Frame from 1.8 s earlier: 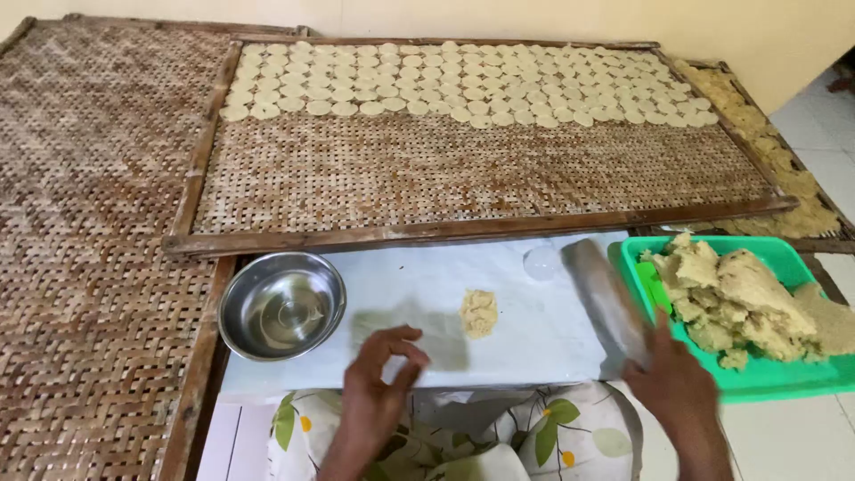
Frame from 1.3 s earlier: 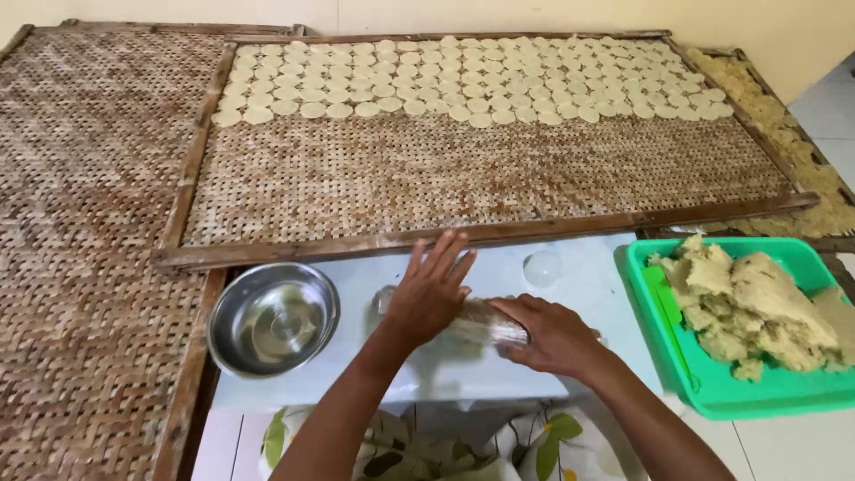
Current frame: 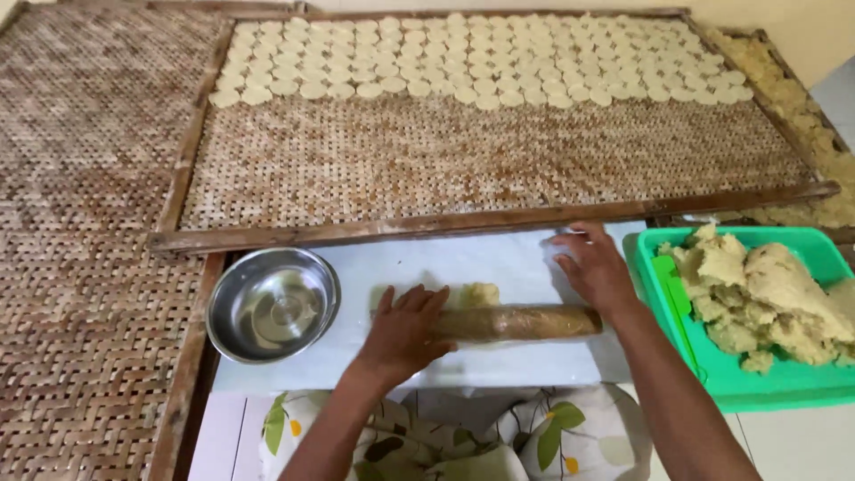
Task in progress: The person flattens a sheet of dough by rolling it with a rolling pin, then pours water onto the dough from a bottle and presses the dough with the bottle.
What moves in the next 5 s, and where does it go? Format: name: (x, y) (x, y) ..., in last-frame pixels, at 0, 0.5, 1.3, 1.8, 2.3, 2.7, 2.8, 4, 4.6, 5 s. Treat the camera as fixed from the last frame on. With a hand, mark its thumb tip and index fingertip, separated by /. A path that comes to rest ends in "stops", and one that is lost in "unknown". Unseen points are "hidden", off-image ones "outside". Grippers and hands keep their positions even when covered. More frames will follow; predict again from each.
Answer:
plastic-wrapped wooden rolling pin: (488, 325) (478, 300) (474, 289) (480, 317) (483, 351) (479, 291) (478, 290) (463, 316) (466, 345) (455, 297)
small translucent white plastic cup: (572, 247) (614, 270) stops
left hand: (446, 342)/(443, 291) (440, 328)/(438, 288) (427, 245)/(435, 200) (443, 296)/(437, 251) (453, 373)/(434, 320) (434, 310)/(440, 266) (433, 310)/(438, 270) (432, 300)/(421, 269) (438, 350)/(424, 307) (437, 329)/(427, 290)
right hand: (560, 264)/(555, 244) (514, 333)/(499, 274) (501, 256)/(505, 233) (498, 295)/(496, 252) (511, 360)/(515, 302) (518, 318)/(511, 270) (514, 317)/(509, 271) (504, 289)/(494, 258) (506, 330)/(507, 288) (502, 313)/(489, 262)

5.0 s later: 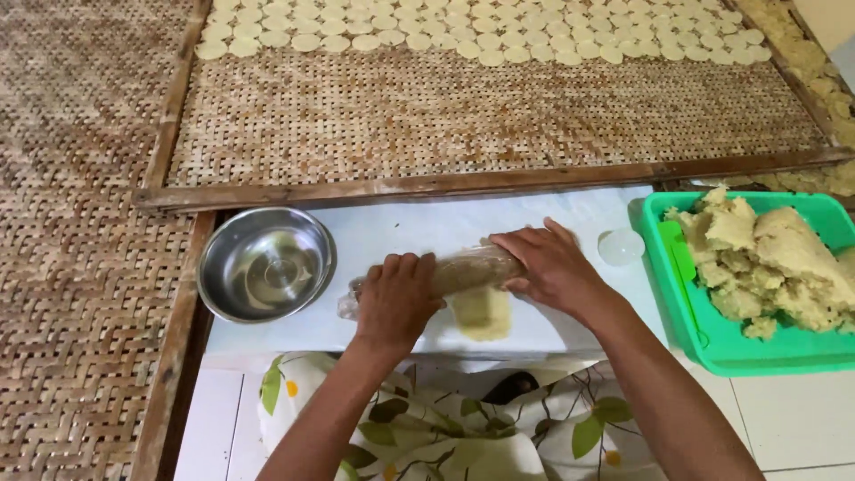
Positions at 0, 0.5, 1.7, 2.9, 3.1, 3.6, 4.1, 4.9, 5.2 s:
plastic-wrapped wooden rolling pin: (458, 274) (467, 270) (484, 298) (466, 301) (462, 315) (448, 271) (446, 271) (472, 305) (469, 293)
flat piece of yellow dough: (481, 307) (481, 307) (481, 307) (481, 307) (481, 307) (482, 310) (478, 303) (477, 276) (477, 276)
left hand: (439, 306)/(430, 267) (442, 270)/(417, 243) (448, 322)/(452, 257) (439, 289)/(429, 252) (438, 320)/(423, 277) (412, 317)/(393, 270) (408, 317)/(391, 265) (449, 328)/(437, 289) (444, 268)/(430, 226)
right hand: (505, 291)/(493, 240) (504, 240)/(494, 226) (541, 331)/(525, 276) (503, 287)/(504, 250) (503, 314)/(508, 269) (500, 363)/(498, 337) (496, 325)/(491, 309) (510, 285)/(501, 259) (508, 267)/(499, 232)

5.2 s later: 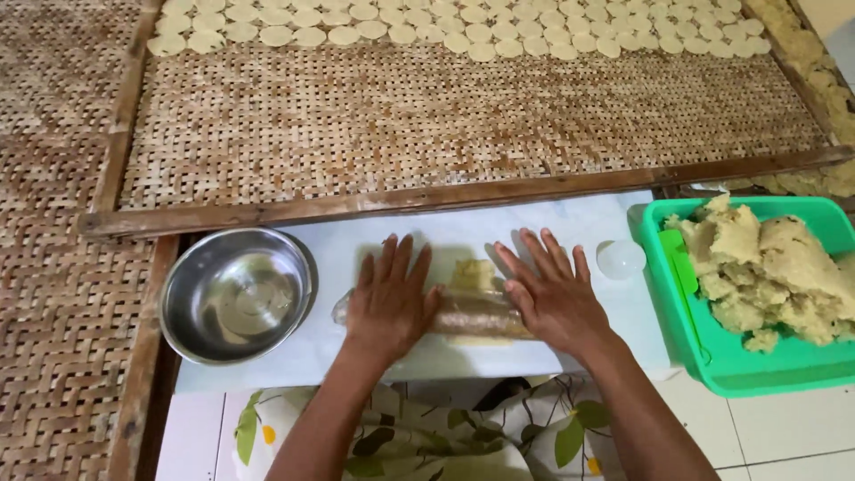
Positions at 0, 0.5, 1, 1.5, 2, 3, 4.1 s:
plastic-wrapped wooden rolling pin: (468, 314) (465, 339) (464, 311) (468, 337) (469, 359) (467, 293) (466, 320)
left hand: (440, 287)/(424, 241) (430, 344)/(415, 297) (427, 280)/(419, 227) (437, 335)/(421, 291) (447, 355)/(429, 305) (436, 288)/(432, 256) (431, 295)/(411, 263)
right hand: (509, 285)/(499, 246) (523, 319)/(512, 278) (502, 266)/(496, 226) (517, 310)/(511, 268) (508, 397)/(499, 324) (499, 324)/(499, 274) (504, 280)/(494, 249)

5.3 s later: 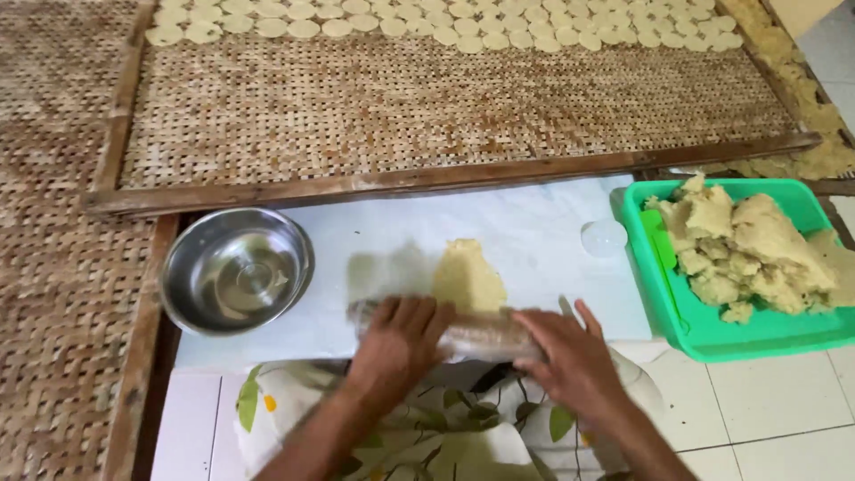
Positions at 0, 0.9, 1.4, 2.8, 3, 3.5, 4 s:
plastic-wrapped wooden rolling pin: (474, 334) (485, 270) (479, 312) (477, 290) (475, 280) (473, 307) (473, 324)
left hand: (454, 359)/(449, 309) (465, 249)/(466, 192) (443, 339)/(447, 296) (442, 331)/(444, 282) (454, 249)/(449, 205) (452, 296)/(429, 263) (451, 326)/(433, 273)
right hand: (519, 364)/(518, 313) (522, 236)/(511, 214) (519, 308)/(520, 281) (526, 298)/(532, 253) (520, 245)/(512, 226) (522, 278)/(510, 257) (524, 308)/(527, 267)

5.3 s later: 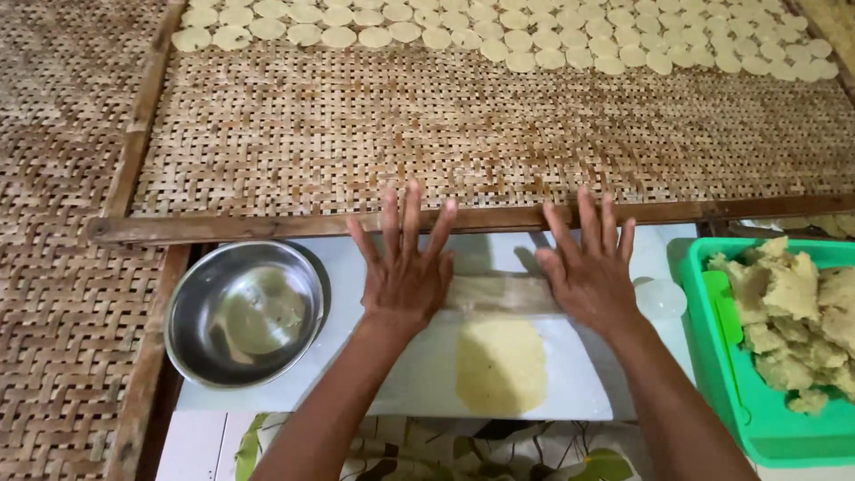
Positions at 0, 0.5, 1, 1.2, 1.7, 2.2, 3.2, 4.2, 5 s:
plastic-wrapped wooden rolling pin: (497, 294) (493, 279) (483, 298) (479, 303) (475, 326) (478, 324) (480, 398) (455, 328) (484, 366)
flat piece of yellow dough: (500, 350) (500, 350) (500, 350) (500, 350) (500, 350) (500, 350) (500, 350) (494, 358) (494, 331)
left hand: (451, 257)/(449, 204) (452, 258)/(452, 197) (442, 279)/(436, 223) (439, 293)/(430, 236) (432, 348)/(421, 292) (459, 282)/(452, 229) (447, 415)/(434, 358) (399, 377)/(384, 313) (467, 393)/(456, 330)
right hand: (542, 253)/(549, 205) (531, 234)/(539, 186) (529, 262)/(530, 217) (530, 275)/(529, 229) (538, 316)/(538, 272) (531, 269)/(535, 224) (550, 408)/(560, 358) (507, 390)/(507, 371) (530, 353)/(519, 308)

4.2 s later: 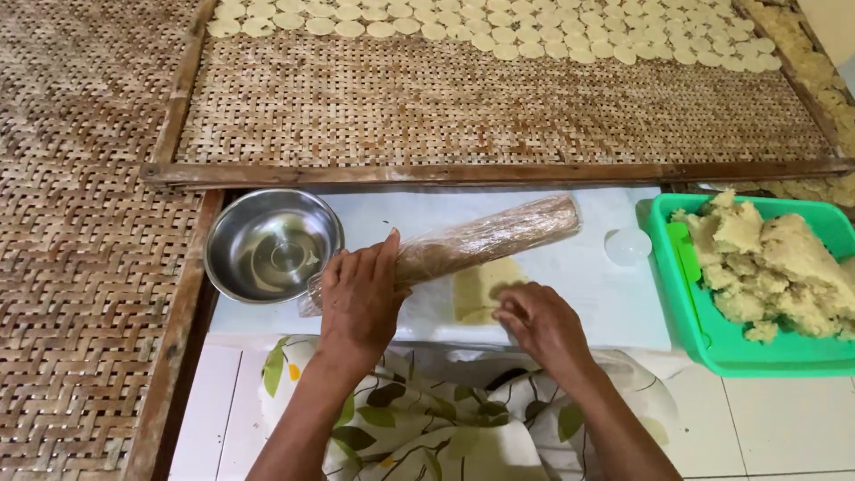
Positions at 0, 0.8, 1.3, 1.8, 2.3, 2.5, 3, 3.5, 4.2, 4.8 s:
plastic-wrapped wooden rolling pin: (452, 250) (478, 298) (478, 295) (477, 310) (486, 265) (487, 310) (488, 288) (494, 256) (491, 303) (492, 251)
flat piece of yellow dough: (486, 286) (487, 263) stops
left hand: (404, 297)/(392, 233) (463, 321)/(453, 272) (455, 275)/(439, 237) (459, 325)/(433, 270) (461, 287)/(464, 244) (455, 337)/(461, 289) (460, 283)/(443, 263) (458, 217)/(446, 213) (449, 314)/(441, 272) (456, 215)/(455, 165)
right hand: (498, 318)/(498, 301) (517, 281)/(507, 249) (512, 265)/(508, 228) (518, 297)/(522, 252) (539, 296)/(530, 241) (529, 338)/(520, 291) (524, 271)/(516, 237) (531, 215)/(532, 203) (539, 314)/(545, 273) (531, 223)/(532, 184)

